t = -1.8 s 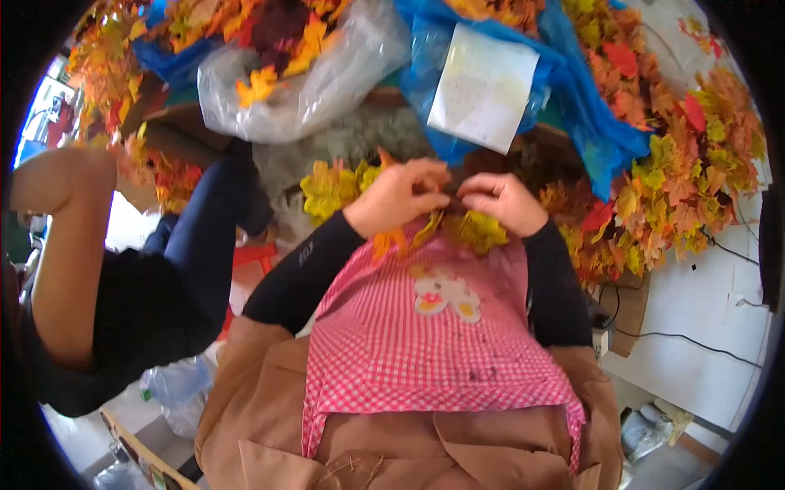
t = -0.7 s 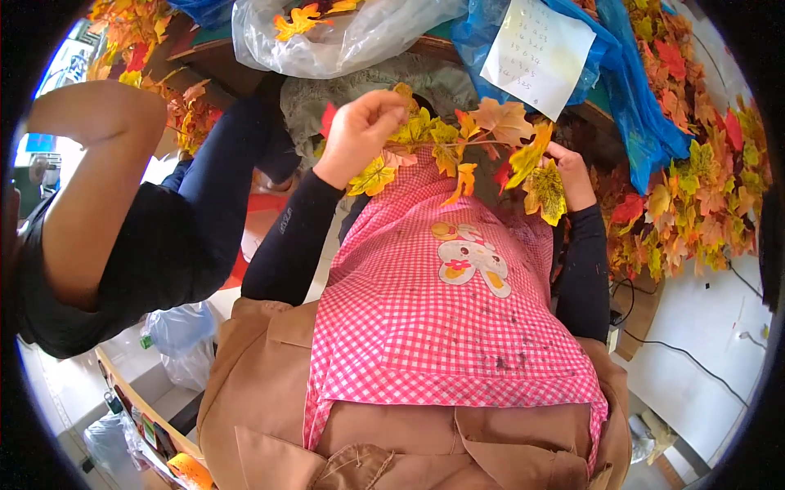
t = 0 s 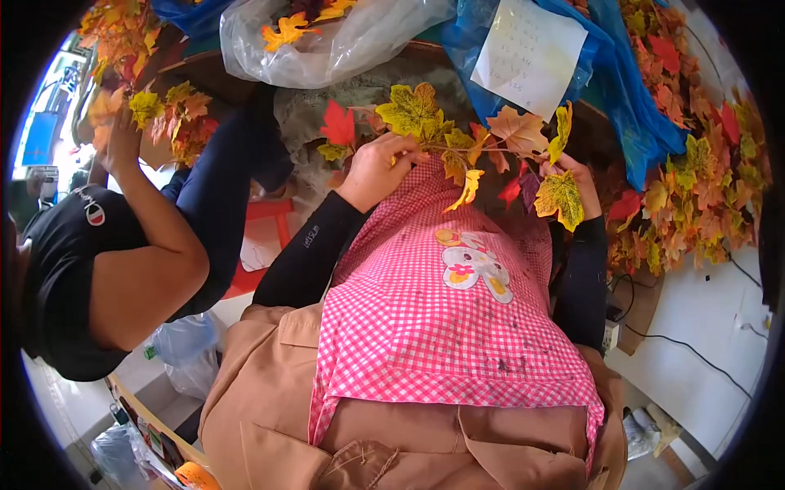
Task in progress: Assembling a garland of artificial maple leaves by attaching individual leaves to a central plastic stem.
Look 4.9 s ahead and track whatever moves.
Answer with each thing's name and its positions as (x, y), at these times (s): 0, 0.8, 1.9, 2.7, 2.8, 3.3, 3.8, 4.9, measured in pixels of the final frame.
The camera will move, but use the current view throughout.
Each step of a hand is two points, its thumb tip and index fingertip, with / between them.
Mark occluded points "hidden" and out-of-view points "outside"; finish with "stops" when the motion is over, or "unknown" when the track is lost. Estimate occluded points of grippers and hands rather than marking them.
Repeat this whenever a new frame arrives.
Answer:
artificial maple leaf garland stem: (451, 147) (451, 135) (450, 130) (445, 143) (447, 143) (440, 137) (443, 145) (385, 143)
left hand: (411, 158)/(415, 146) (412, 142)/(404, 137) (404, 113)/(414, 133) (384, 142)/(385, 136) (403, 152)/(400, 141) (381, 137)/(378, 132) (371, 155)/(369, 149) (316, 143)/(308, 130)
right hand: (553, 160)/(536, 156) (541, 153)/(524, 153) (546, 167)/(535, 160) (550, 159)/(541, 152) (544, 159)/(537, 151) (534, 163)/(524, 152) (530, 157)/(519, 149) (485, 166)/(475, 157)

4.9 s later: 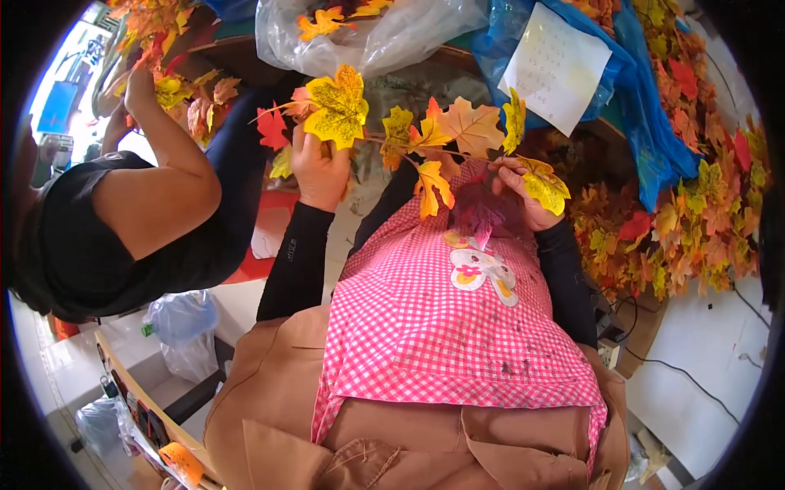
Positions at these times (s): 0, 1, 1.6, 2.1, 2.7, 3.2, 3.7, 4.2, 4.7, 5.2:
artificial maple leaf garland stem: (407, 142) (461, 145) (472, 147) (465, 149) (462, 150) (478, 153) (484, 151) (482, 153) (477, 157) (477, 150)
left hand: (339, 137)/(332, 122) (384, 142)/(387, 130) (411, 150)/(412, 143) (408, 149)/(411, 145) (409, 152)/(412, 145) (462, 162)/(464, 153) (498, 162)/(501, 149) (491, 164)/(495, 153) (479, 165)/(486, 153) (476, 165)/(487, 138)
right hand: (503, 173)/(494, 163) (538, 165)/(527, 158) (556, 171)/(546, 165) (552, 173)/(543, 164) (552, 172)/(544, 164) (547, 176)/(539, 170) (548, 176)/(540, 166) (545, 179)/(537, 170) (536, 180)/(527, 169) (548, 177)/(540, 170)

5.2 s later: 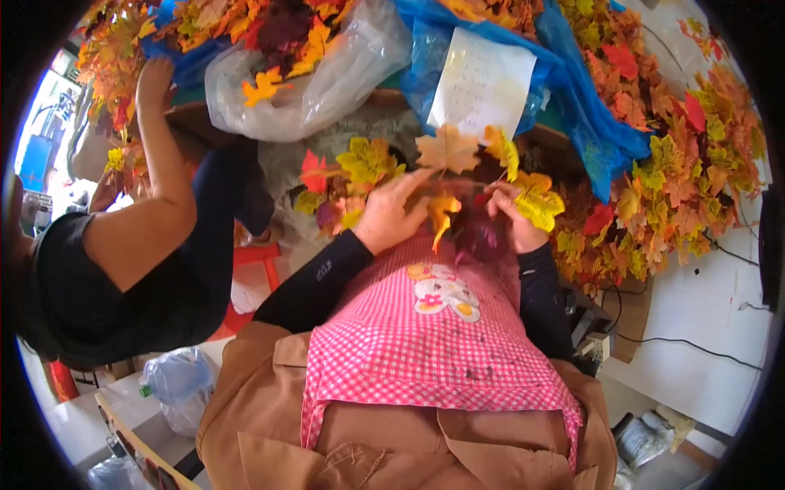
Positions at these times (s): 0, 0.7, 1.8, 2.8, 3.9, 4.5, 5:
artificial maple leaf garland stem: (423, 184) (426, 186) (421, 200) (445, 196) (443, 193) (434, 192) (428, 192)
left hand: (423, 198)/(430, 171) (340, 183)/(339, 175) (352, 204)/(351, 193) (416, 201)/(406, 202) (405, 202)/(402, 197) (397, 200)/(392, 196) (390, 197)/(385, 196)
right hand: (497, 195)/(489, 190) (544, 193)/(537, 186) (538, 190)/(531, 190) (547, 195)/(540, 192) (507, 198)/(498, 189) (499, 203)/(495, 195) (497, 202)/(495, 196)

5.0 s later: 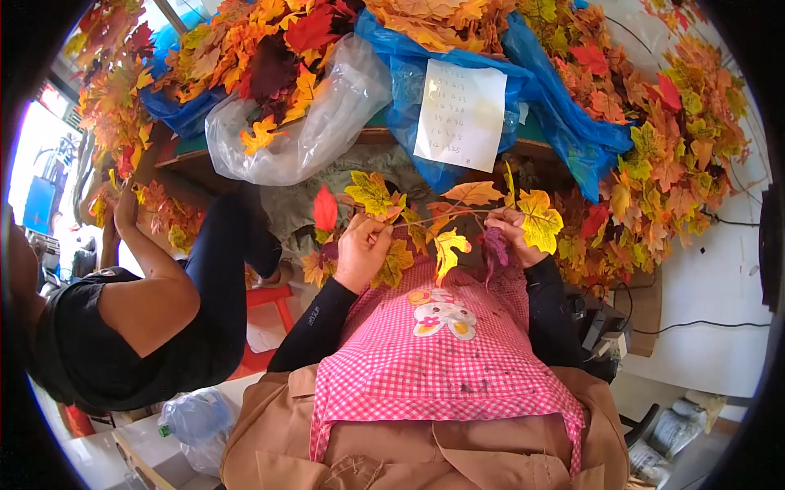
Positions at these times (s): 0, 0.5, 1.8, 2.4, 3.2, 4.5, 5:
artificial maple leaf garland stem: (423, 220) (428, 219) (425, 223) (421, 225) (407, 227) (372, 226) (373, 227)
left hand: (388, 230)/(384, 230) (388, 230)/(384, 227) (447, 216)/(447, 214) (444, 225)/(445, 224) (455, 256)/(465, 242) (425, 222)/(427, 208) (420, 219)/(425, 206)
right hand: (490, 221)/(488, 215) (497, 216)/(489, 215) (498, 215)/(485, 214) (486, 222)/(478, 214) (470, 219)/(466, 219) (451, 219)/(443, 213) (456, 217)/(445, 204)

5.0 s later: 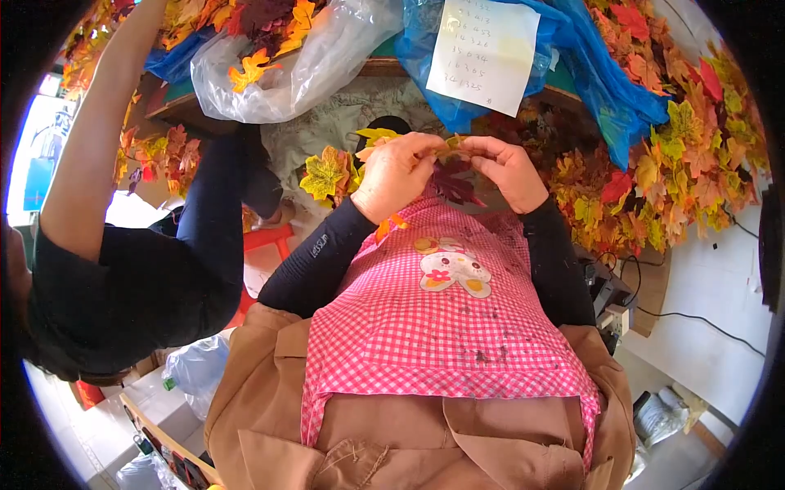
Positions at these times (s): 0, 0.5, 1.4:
left hand: (432, 158)/(438, 145) (448, 167)/(454, 156) (458, 181)/(459, 177)
right hand: (472, 160)/(460, 144) (465, 165)/(459, 155) (628, 86)/(621, 86)

